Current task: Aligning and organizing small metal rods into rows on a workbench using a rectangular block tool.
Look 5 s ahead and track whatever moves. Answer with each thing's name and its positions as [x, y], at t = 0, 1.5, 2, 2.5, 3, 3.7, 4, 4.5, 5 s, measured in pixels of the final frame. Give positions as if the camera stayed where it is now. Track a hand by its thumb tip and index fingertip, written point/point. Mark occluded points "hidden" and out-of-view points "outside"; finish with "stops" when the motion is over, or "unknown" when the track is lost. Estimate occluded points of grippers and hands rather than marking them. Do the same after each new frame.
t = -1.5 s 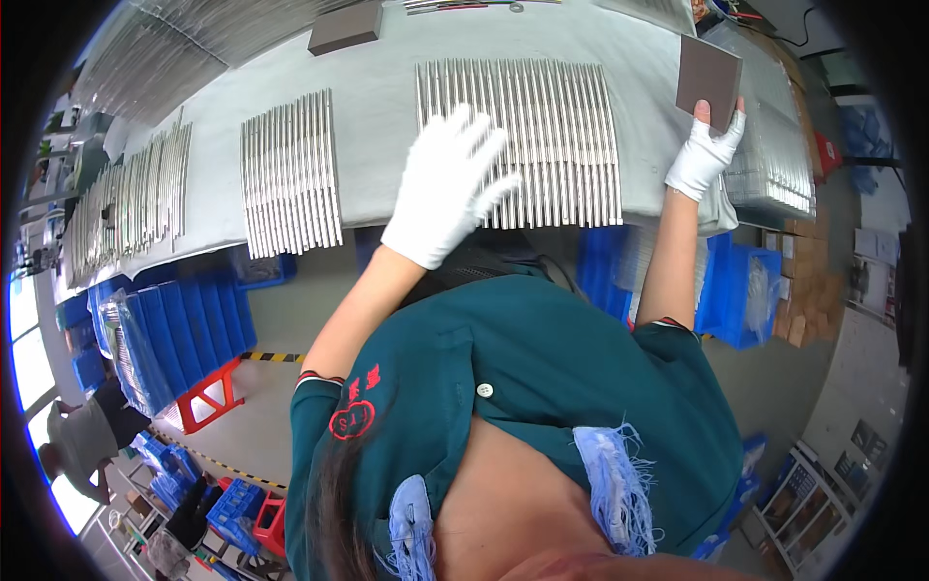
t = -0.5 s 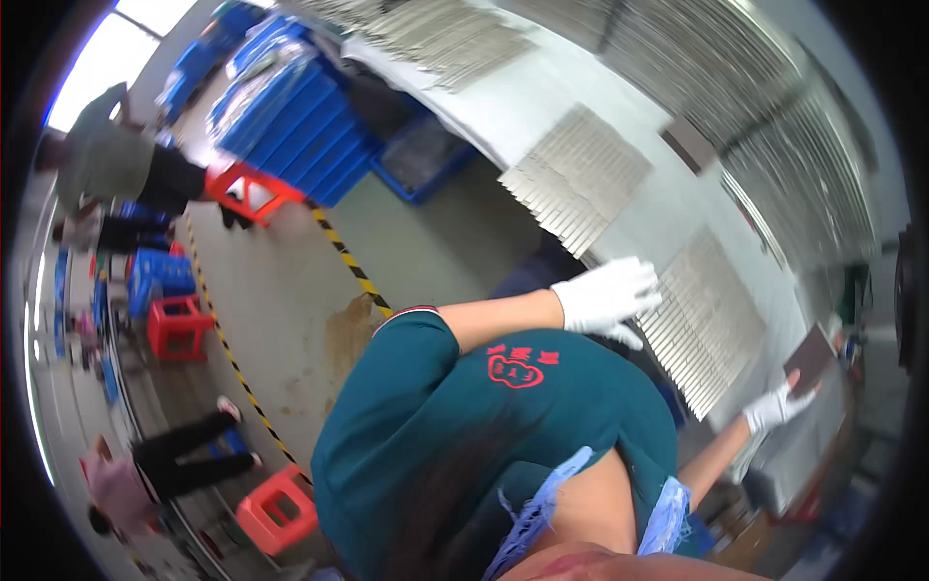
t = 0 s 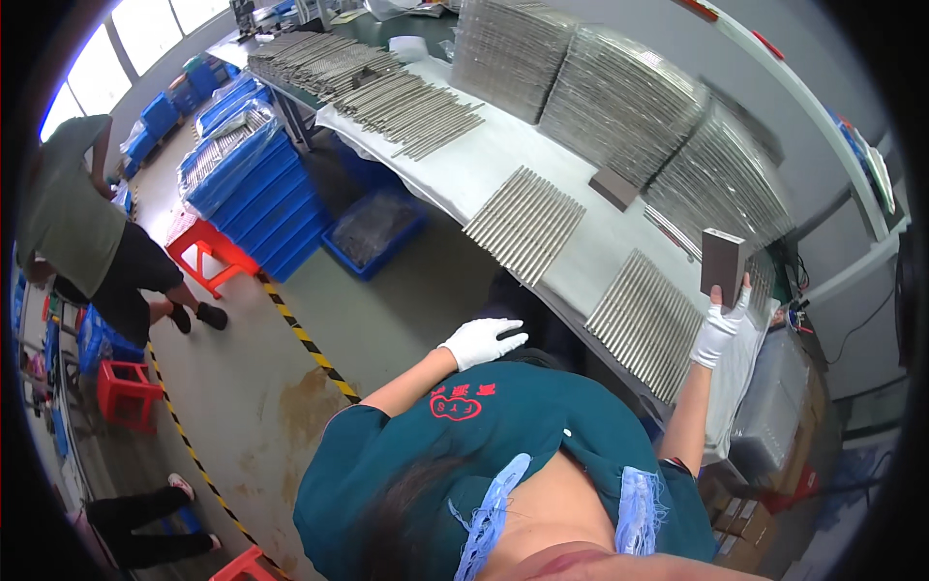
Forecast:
brown rectangular block: [723, 266] [750, 304] [754, 320] [752, 318] [749, 317] stops
small bunch of metal rods: hidden hidden hidden [559, 249] [570, 254] [579, 260] [591, 279] [592, 281] [589, 286]
left hand: [523, 335]/[519, 317] [491, 309]/[490, 322] [538, 251]/[534, 224] [546, 324]/[555, 264] [564, 343]/[579, 287] [560, 345]/[580, 293] [563, 315]/[564, 257] [567, 351]/[592, 287] [565, 344]/[599, 312]
right hand: [717, 285]/[745, 275] [744, 313]/[763, 315] [746, 326]/[765, 334] [745, 324]/[764, 333] [742, 323]/[762, 331] stops

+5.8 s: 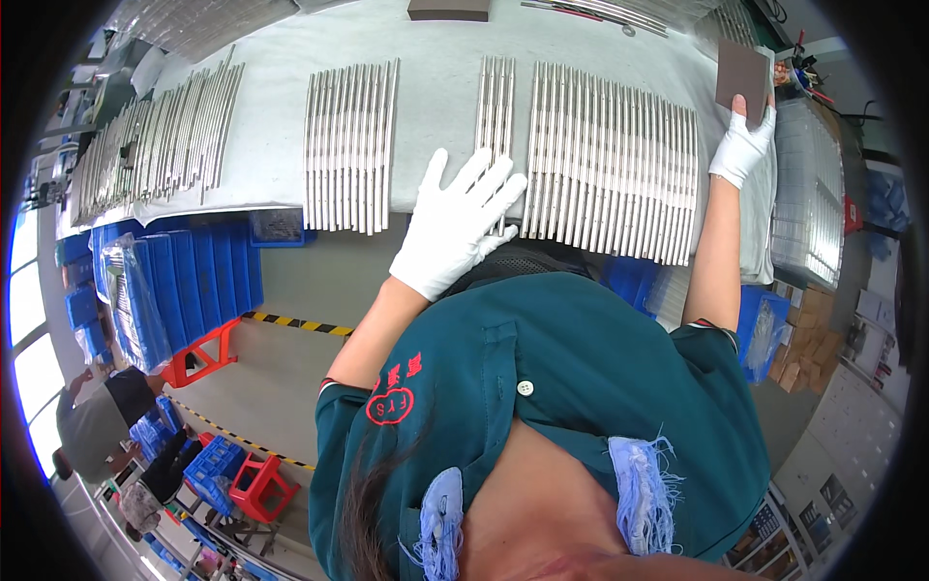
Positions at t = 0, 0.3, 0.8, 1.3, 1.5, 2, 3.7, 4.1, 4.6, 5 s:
brown rectangular block: [743, 80] [742, 81] [744, 80] [746, 78] [678, 61] [591, 99] [617, 95] stops
small bunch of metal rods: [493, 145] [476, 144] [463, 144] [467, 143] [466, 143] [465, 142] [461, 143] [468, 142] [490, 143] [503, 143]
left hand: [503, 233]/[519, 179] [484, 233]/[485, 173] [470, 236]/[459, 169] [458, 231]/[471, 172] [473, 229]/[487, 179] [482, 218]/[485, 186] [520, 238]/[519, 177] [493, 241]/[486, 172] [508, 248]/[501, 170] [511, 245]/[510, 172]

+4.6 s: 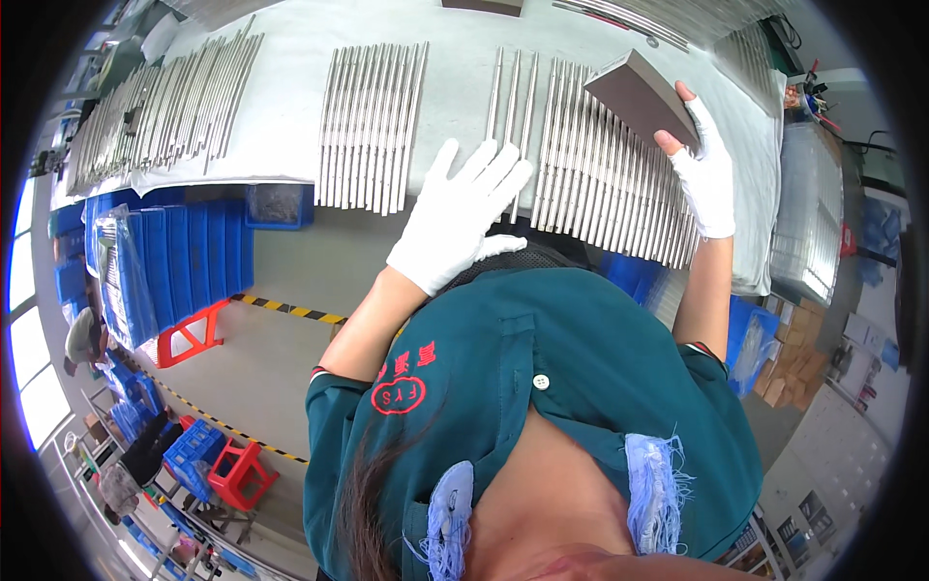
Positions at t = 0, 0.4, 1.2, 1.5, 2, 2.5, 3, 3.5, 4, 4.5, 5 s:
brown rectangular block: [642, 99] [635, 101] [698, 99] [631, 113] [559, 139] [628, 142] [599, 135] [597, 138] [613, 136] [667, 134] [633, 139]
small bunch of metal rods: [511, 135] [524, 137] stops
left hand: [520, 241]/[520, 163] [523, 238]/[529, 166] [526, 233]/[548, 180] [524, 228]/[545, 190] [547, 252]/[551, 213] [557, 255]/[563, 212] [556, 256]/[561, 216] [555, 251]/[564, 212] [555, 255]/[566, 212] [550, 254]/[562, 214] [534, 252]/[550, 215]
right hand: [656, 131]/[675, 84] [651, 132]/[669, 84] [704, 127]/[718, 98] [644, 142]/[663, 99] [601, 168]/[587, 113] [659, 160]/[641, 110] [622, 164]/[608, 111] [631, 165]/[620, 112] [630, 160]/[619, 108] [687, 165]/[697, 117] [653, 168]/[658, 116]

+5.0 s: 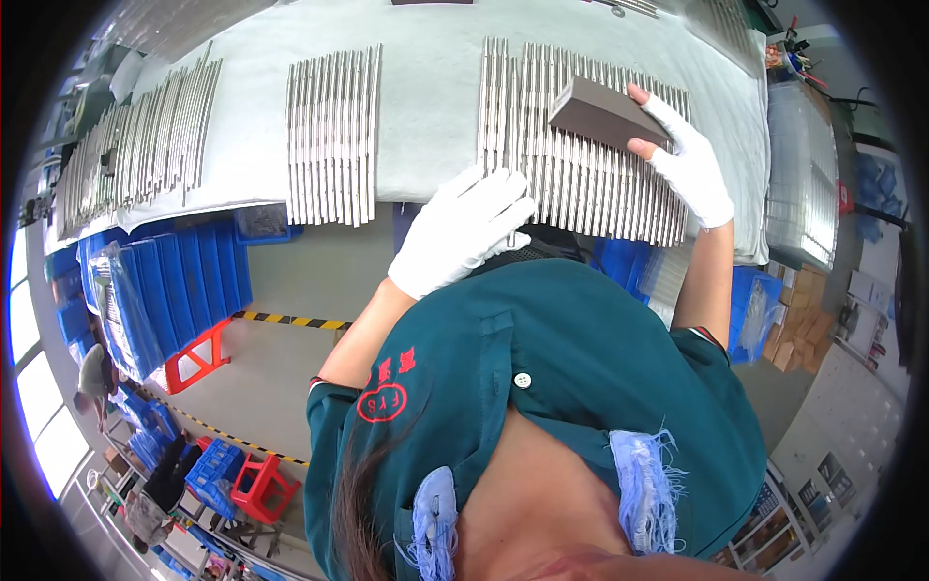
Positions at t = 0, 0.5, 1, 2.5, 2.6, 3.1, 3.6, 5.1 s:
brown rectangular block: [607, 115] [561, 124] [534, 102] [722, 80] [727, 83] [725, 81] [723, 80] [716, 77]
small bunch of metal rods: hidden hidden hidden [360, 133] [360, 133] [384, 124] [393, 121] [461, 123]
left hand: [515, 244]/[527, 205] [525, 246]/[529, 210] [525, 244]/[531, 208] [528, 240]/[510, 150] [502, 240]/[475, 145] [460, 245]/[425, 153] [463, 247]/[430, 156] [495, 233]/[476, 135]
right hand: [631, 143]/[631, 88] [596, 146]/[560, 102] [579, 127]/[559, 73] [709, 96]/[747, 91] [715, 98]/[753, 96] [718, 99]/[754, 97] [719, 97]/[754, 96] [711, 94]/[747, 91]

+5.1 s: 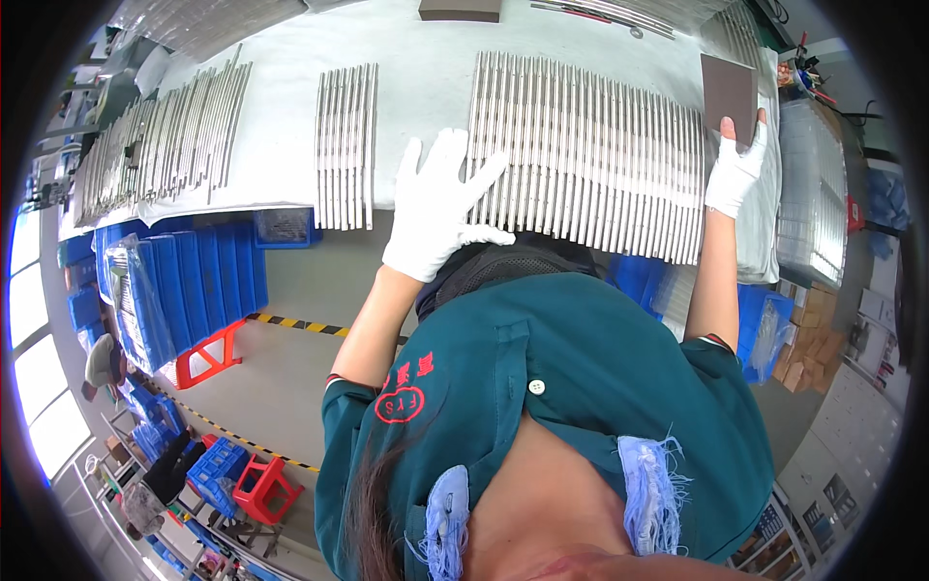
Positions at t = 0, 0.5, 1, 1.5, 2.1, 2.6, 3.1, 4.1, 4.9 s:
brown rectangular block: [729, 97] [727, 98] [613, 108] [565, 109] [558, 111] [583, 108] [688, 77] [742, 103] [745, 104]
left hand: [515, 247]/[500, 151] [527, 243]/[515, 162] [525, 233]/[537, 200] [544, 255]/[547, 220] [546, 253]/[550, 220] [551, 253]/[549, 219] [533, 244]/[539, 209] [510, 160]/[475, 125] [423, 223]/[375, 159]
right hand: [724, 115]/[759, 111] [722, 114]/[756, 109] [632, 138]/[641, 88] [586, 132]/[564, 81] [591, 131]/[576, 79] [604, 127]/[584, 78] [695, 108]/[723, 68] [733, 121]/[771, 119] [738, 122]/[773, 122]

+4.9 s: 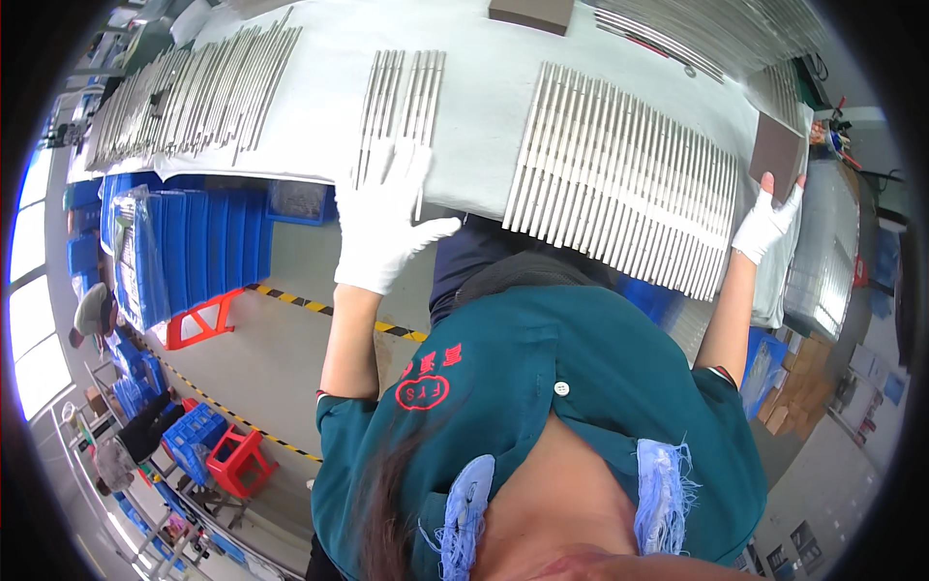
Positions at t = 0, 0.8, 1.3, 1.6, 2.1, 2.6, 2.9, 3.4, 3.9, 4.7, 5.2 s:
brown rectangular block: [777, 155] [778, 156] [777, 154] [776, 154] [775, 154] [776, 153] [776, 155] [776, 155] [777, 154] [774, 154] [713, 97]
small bunch of metal rods: [418, 131] [430, 126] [472, 135] [498, 139] [504, 140] hidden hidden hidden hidden hidden hidden
small bunch of metal rods: [374, 128] [375, 126] [374, 131] [374, 131] [374, 131] [380, 128] [399, 125] [396, 127] [425, 122] [468, 135] [468, 134]
left hand: [457, 221]/[418, 148] [478, 237]/[436, 154] [498, 231]/[457, 143] [523, 246]/[494, 148] [520, 246]/[504, 148] [422, 211]/[378, 141] [450, 227]/[415, 148] [439, 222]/[400, 146] [478, 246]/[451, 157] [452, 210]/[462, 161] [448, 203]/[469, 168]
right hand: [767, 172]/[799, 176] [769, 174]/[799, 176] [768, 172]/[801, 177] [767, 172]/[801, 176] [766, 171]/[799, 175] [768, 171]/[799, 174] [767, 172]/[797, 174] [768, 172]/[799, 174] [768, 172]/[798, 173] [767, 171]/[798, 175] [715, 128]/[752, 99]

